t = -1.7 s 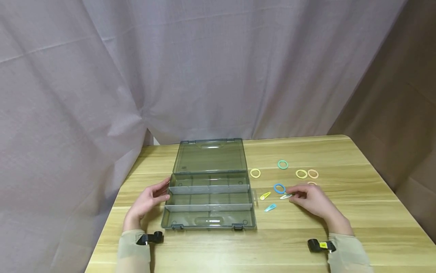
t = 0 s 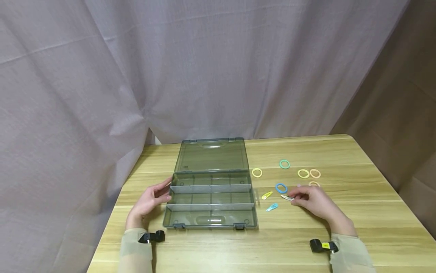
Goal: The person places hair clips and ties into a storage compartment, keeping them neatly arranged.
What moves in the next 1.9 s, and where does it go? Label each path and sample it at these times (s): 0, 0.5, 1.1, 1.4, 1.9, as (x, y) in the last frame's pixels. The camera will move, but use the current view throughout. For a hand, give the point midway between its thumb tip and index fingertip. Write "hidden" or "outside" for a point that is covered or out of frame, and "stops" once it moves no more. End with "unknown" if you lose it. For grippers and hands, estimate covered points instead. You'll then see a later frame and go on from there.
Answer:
white hair clip: (287, 198) (286, 196) (283, 191) (278, 187) (254, 185)
right hand: (295, 198) (296, 197) (294, 191) (288, 187) (264, 181)

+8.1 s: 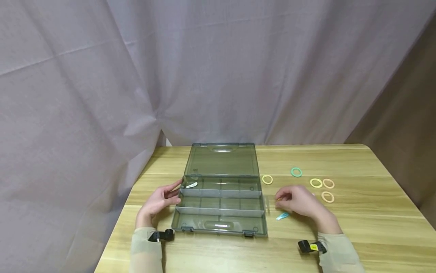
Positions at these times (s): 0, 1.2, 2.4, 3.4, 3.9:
yellow hair clip: (277, 200) (266, 182) (202, 188) stops
right hand: (282, 201) (276, 179) (212, 185) (214, 186) (217, 183)

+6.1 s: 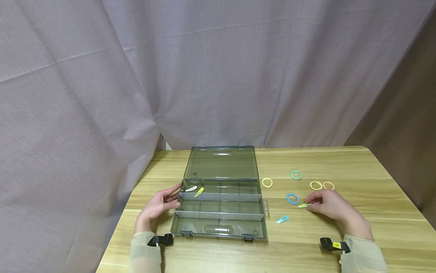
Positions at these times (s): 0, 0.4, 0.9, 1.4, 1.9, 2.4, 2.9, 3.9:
light green hair clip: (304, 206) (302, 203) (300, 202) (302, 202) (283, 189) (224, 186) (211, 192) (208, 193)
right hand: (312, 205) (311, 203) (309, 202) (311, 201) (292, 187) (233, 182) (219, 188) (217, 189)

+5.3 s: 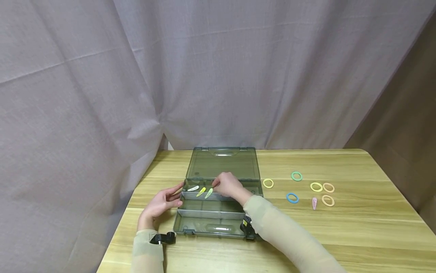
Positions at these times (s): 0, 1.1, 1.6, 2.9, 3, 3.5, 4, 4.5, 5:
right hand: (220, 187) (280, 186) (290, 208) (290, 218) stops

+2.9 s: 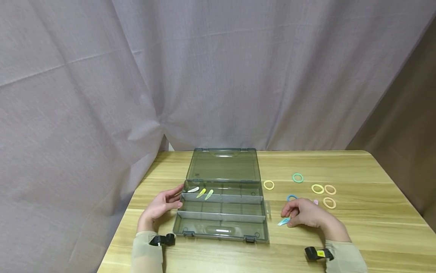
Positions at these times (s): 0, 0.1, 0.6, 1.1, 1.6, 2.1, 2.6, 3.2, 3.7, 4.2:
blue hair clip: (284, 221) (284, 221) (283, 221) (282, 219) (282, 219) (281, 219) (280, 219) (282, 214) (274, 199) (251, 190)
right hand: (291, 220) (291, 220) (291, 220) (290, 220) (290, 219) (290, 219) (289, 216) (290, 209) (284, 194) (261, 186)

